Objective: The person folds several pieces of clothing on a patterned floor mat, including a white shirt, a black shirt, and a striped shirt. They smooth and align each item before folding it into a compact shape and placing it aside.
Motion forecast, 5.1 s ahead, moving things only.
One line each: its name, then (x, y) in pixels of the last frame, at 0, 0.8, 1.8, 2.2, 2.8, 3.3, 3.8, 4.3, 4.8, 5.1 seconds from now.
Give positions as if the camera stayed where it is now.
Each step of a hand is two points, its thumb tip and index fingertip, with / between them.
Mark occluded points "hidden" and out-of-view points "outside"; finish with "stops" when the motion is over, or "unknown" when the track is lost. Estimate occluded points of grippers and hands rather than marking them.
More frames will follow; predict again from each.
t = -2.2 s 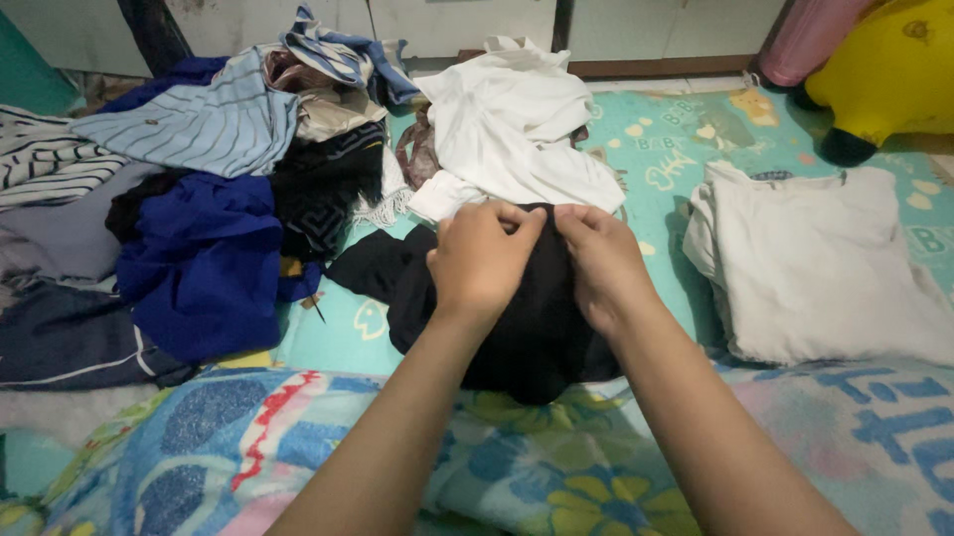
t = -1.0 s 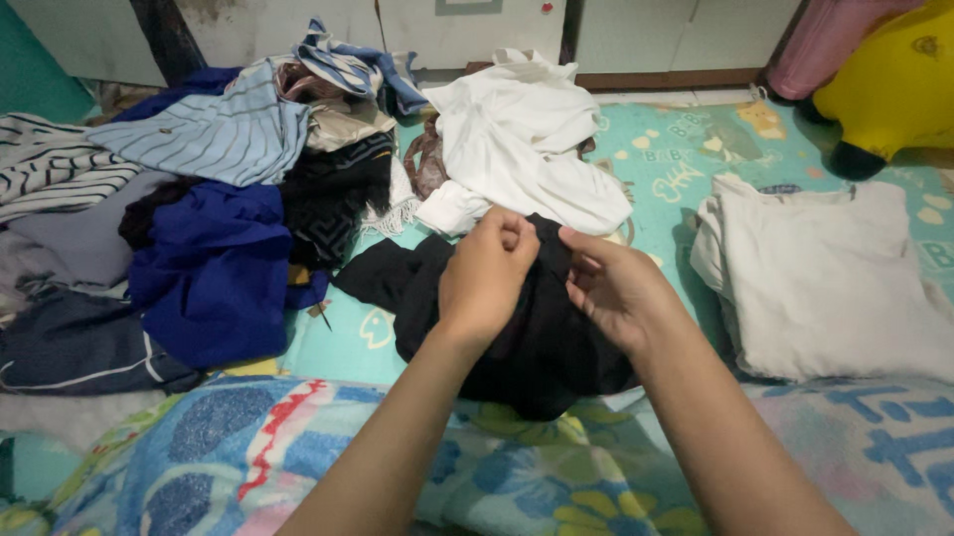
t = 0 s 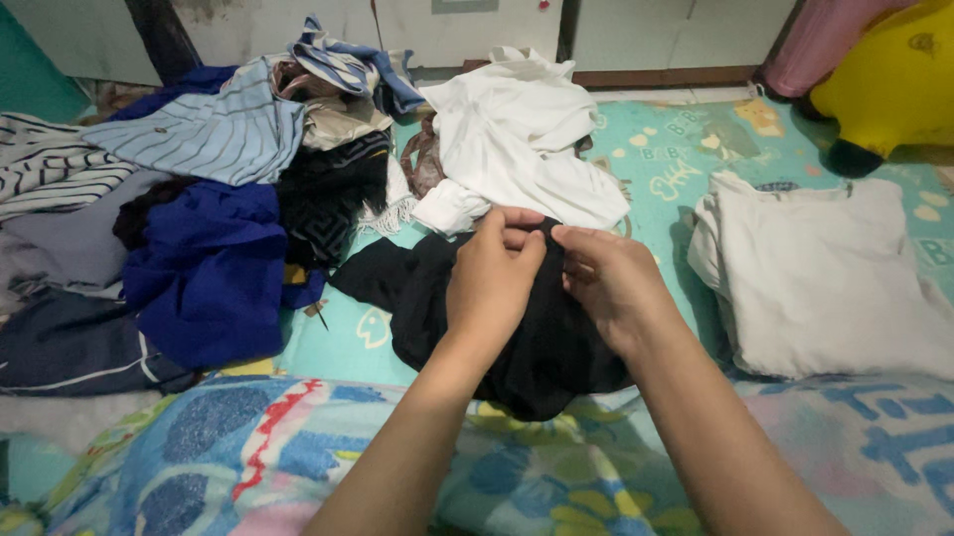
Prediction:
left hand: (541, 230)/(533, 224) (548, 237)/(543, 248) (531, 221)/(532, 236) (513, 171)/(518, 190) (551, 194)/(525, 197) (515, 178)/(531, 189) (513, 170)/(497, 157) (517, 181)/(522, 196) (529, 174)/(534, 194) (527, 175)/(520, 199)
right hand: (563, 234)/(561, 239) (566, 236)/(557, 254) (556, 234)/(558, 232) (550, 237)/(550, 241) (538, 156)/(537, 155) (539, 194)/(535, 199) (542, 185)/(542, 191) (541, 185)/(536, 188) (545, 185)/(545, 190) (545, 181)/(560, 209)

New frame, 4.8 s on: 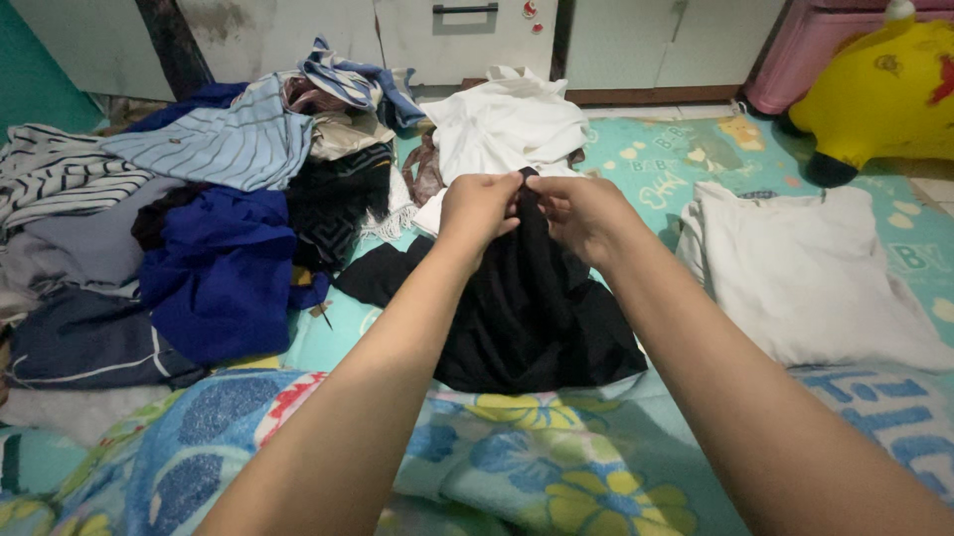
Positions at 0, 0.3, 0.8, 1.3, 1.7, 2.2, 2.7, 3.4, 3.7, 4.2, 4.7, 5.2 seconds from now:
black shirt: (525, 305) (526, 309) (528, 311) (534, 313) (533, 314) (522, 290) (545, 297) (517, 245) (538, 98) (493, 129) stops
royal blue garment: (221, 272) (221, 272) (221, 272) (221, 272) (221, 272) (221, 272) (221, 272) (221, 272) (221, 272) (221, 272) (224, 251) (266, 267)
left hand: (524, 170)/(528, 190) (522, 171)/(515, 195) (530, 175)/(527, 193) (532, 178)/(529, 191) (525, 153)/(522, 180) (497, 124)/(507, 154) (470, 278)/(437, 288) (480, 161)/(483, 174) (375, 202)/(381, 211) (273, 223)/(276, 241) (300, 188)/(312, 187) (237, 182)/(253, 189)
right hand: (538, 181)/(539, 186) (538, 177)/(552, 203) (540, 176)/(547, 183) (540, 188)/(547, 184) (535, 217)/(544, 212) (601, 188)/(574, 194) (719, 124)/(709, 113) (546, 181)/(524, 199) outside (456, 204)/(452, 201) (408, 235)/(402, 225) (350, 225)/(355, 217)

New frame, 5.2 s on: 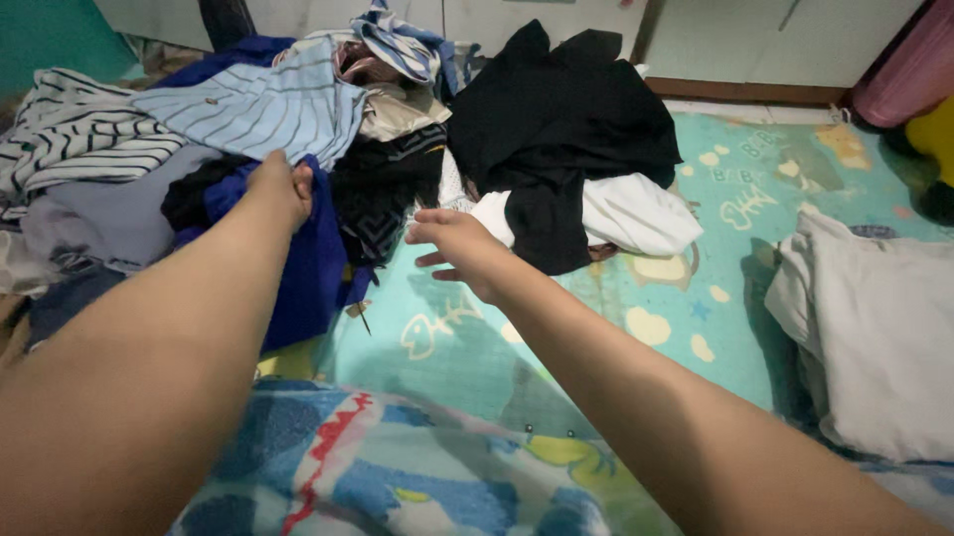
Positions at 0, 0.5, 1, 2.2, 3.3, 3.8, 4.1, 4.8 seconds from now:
light blue striped shirt: (265, 107) (265, 107) (258, 105) (758, 253) (684, 301) (692, 338) (663, 335) (645, 307)
royal blue garment: (306, 253) (304, 247) (260, 253) stops
left hand: (280, 154)/(297, 164) (275, 138)/(281, 156) (312, 145)/(318, 162) (631, 310)/(629, 314) (334, 56)/(312, 53) (525, 284)/(517, 290) (530, 271)/(529, 279) (587, 308)/(591, 310)
right hand: (412, 231)/(415, 217) (329, 166)/(347, 142) (362, 167)/(372, 160) (787, 258)/(772, 225) outside (832, 337)/(814, 331) (761, 307)/(764, 308) (643, 231)/(645, 260)

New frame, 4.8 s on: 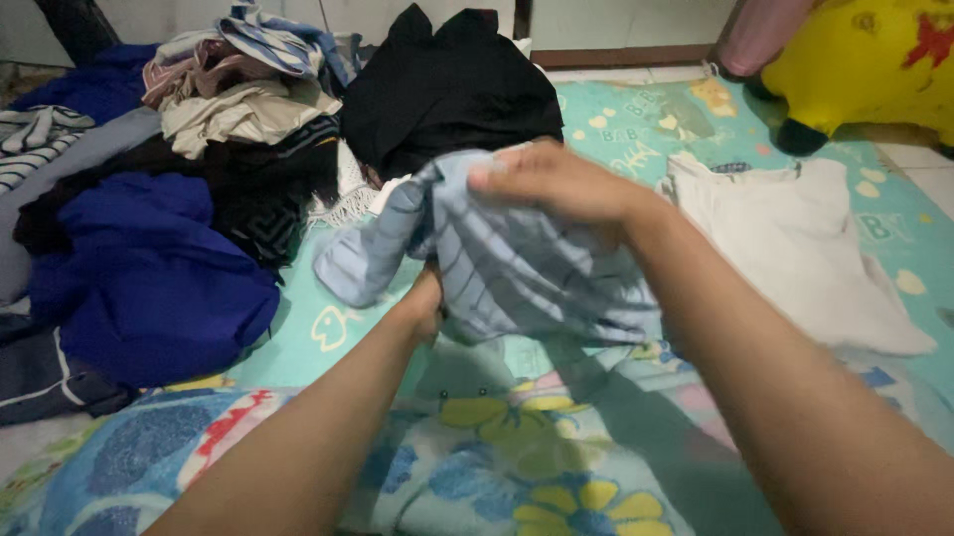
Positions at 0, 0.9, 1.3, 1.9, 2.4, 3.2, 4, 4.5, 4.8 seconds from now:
light blue striped shirt: (507, 256) (465, 199) (466, 111) (454, 213) (465, 265) (459, 257) (455, 209) stops
stack of folded clothes with white shirt on top: (790, 250) (790, 250) (790, 250) (790, 250) (790, 250) (790, 250) (790, 250) (829, 224) (837, 234)
left hand: (484, 272)/(490, 274) (285, 109)/(285, 45) (191, 29)/outside (263, 289)/(273, 259) (267, 353)/(285, 320) (315, 286)/(295, 265) (711, 237)/(651, 221) (733, 230)/(674, 255) (743, 234)/(674, 221)
right hand: (476, 183)/(492, 211) (704, 141)/(713, 102) (714, 65)/(731, 30) (719, 262)/(696, 250) (725, 352)/(727, 337) (666, 262)/(688, 254) (794, 259)/(845, 261) (825, 246)/(812, 271) (837, 255)/(808, 265)

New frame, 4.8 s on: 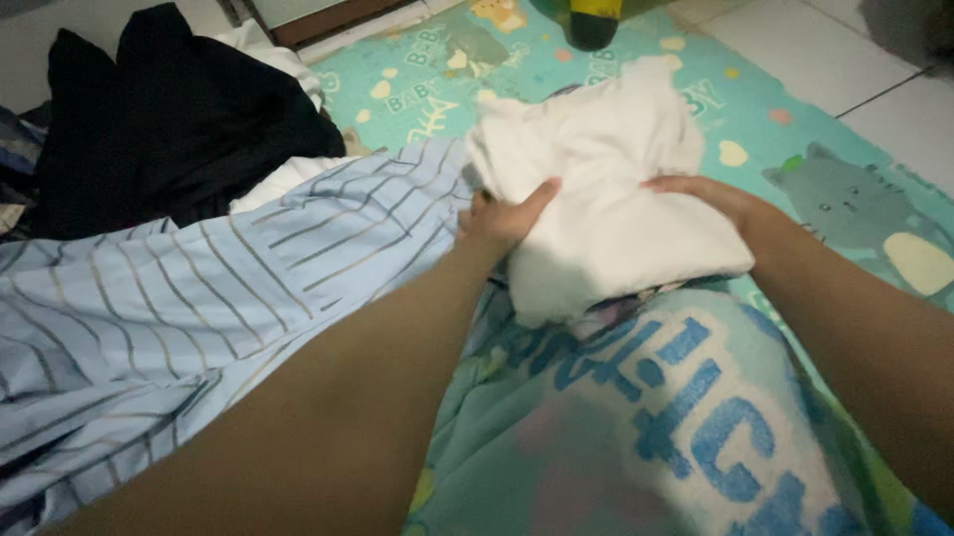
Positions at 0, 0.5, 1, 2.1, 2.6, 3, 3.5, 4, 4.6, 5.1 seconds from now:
light blue striped shirt: (224, 290) (224, 290) (224, 290) (299, 310) (262, 331) (266, 348) (266, 328) (290, 326) (187, 171) (209, 407)
stack of folded clothes with white shirt on top: (608, 201) (766, 158) (790, 157) (622, 215) stops
left hand: (554, 187)/(492, 190) (652, 199)/(635, 163) (681, 221)/(687, 174) (237, 388)/(208, 361) outside outside (275, 390)/(243, 317) (210, 388)/(211, 364) outside outside
right hand: (641, 183)/(626, 193) (761, 142)/(777, 131) (677, 148)/(677, 116) (570, 184)/(589, 154) (477, 268)/(454, 229) (458, 235)/(476, 237) (590, 82)/(577, 87) (605, 112)/(593, 112) (554, 127)/(556, 138) (631, 237)/(636, 257)

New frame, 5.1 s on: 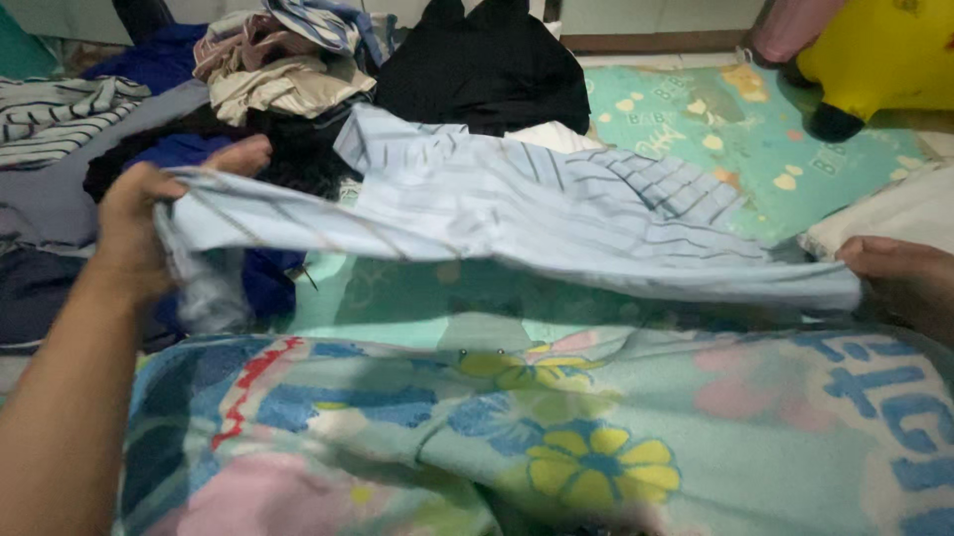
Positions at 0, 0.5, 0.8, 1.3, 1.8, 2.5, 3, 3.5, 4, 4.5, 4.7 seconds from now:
light blue striped shirt: (507, 216) (519, 244) (531, 242) (523, 241) (526, 244) (526, 239) (526, 239) (526, 239) (520, 220) (507, 222) (497, 241)
left hand: (176, 188)/(244, 162) (327, 156)/(347, 167) (358, 158)/(363, 165) (346, 301)/(323, 298) (323, 313)/(309, 307) (479, 303)/(467, 264) (424, 272)/(410, 241) (364, 285)/(350, 265) (422, 296)/(417, 293) (425, 290)/(412, 295) (418, 306)/(400, 311)
right hand: (836, 265)/(829, 287) (757, 233)/(758, 247) (732, 242)/(737, 245) (745, 303)/(748, 301) (765, 319)/(783, 301) (503, 312)/(499, 277) (672, 261)/(692, 235) (704, 286)/(715, 257) (426, 225)/(414, 216) (372, 184)/(362, 185) (442, 111)/(437, 103)

